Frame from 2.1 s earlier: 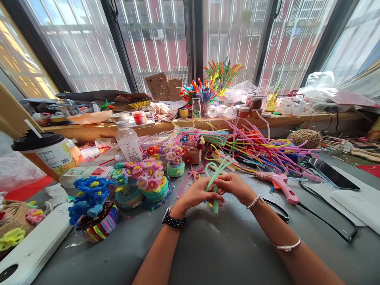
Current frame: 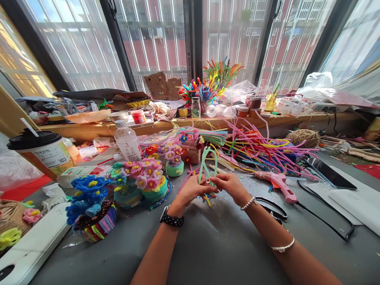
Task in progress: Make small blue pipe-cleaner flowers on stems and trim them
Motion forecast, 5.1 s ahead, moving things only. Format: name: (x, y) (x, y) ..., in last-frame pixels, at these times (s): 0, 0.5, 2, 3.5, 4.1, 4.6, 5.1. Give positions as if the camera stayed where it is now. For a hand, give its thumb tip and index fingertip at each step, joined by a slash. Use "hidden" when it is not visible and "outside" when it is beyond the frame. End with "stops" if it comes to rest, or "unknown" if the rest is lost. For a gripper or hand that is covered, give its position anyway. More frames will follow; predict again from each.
light green pipe cleaners: (208, 168) (213, 168) (219, 172) (219, 174) (220, 176) (221, 179) (221, 179)
left hand: (218, 189)/(205, 186) (216, 184)/(201, 183) (217, 192)/(202, 185) (220, 197)/(205, 187) (219, 199)/(206, 190) (220, 204)/(207, 192) (220, 204)/(207, 192)
right hand: (210, 179)/(213, 187) (214, 174)/(216, 179) (223, 180)/(218, 177) (230, 167)/(229, 169) (238, 161)/(238, 163) (244, 165)/(239, 168) (246, 159)/(241, 165)

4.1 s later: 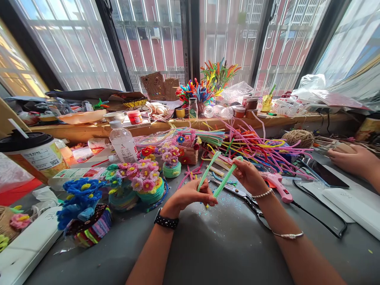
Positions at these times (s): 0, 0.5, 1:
right hand: (234, 161)/(235, 164) (241, 166)/(236, 169) (243, 160)/(238, 166)

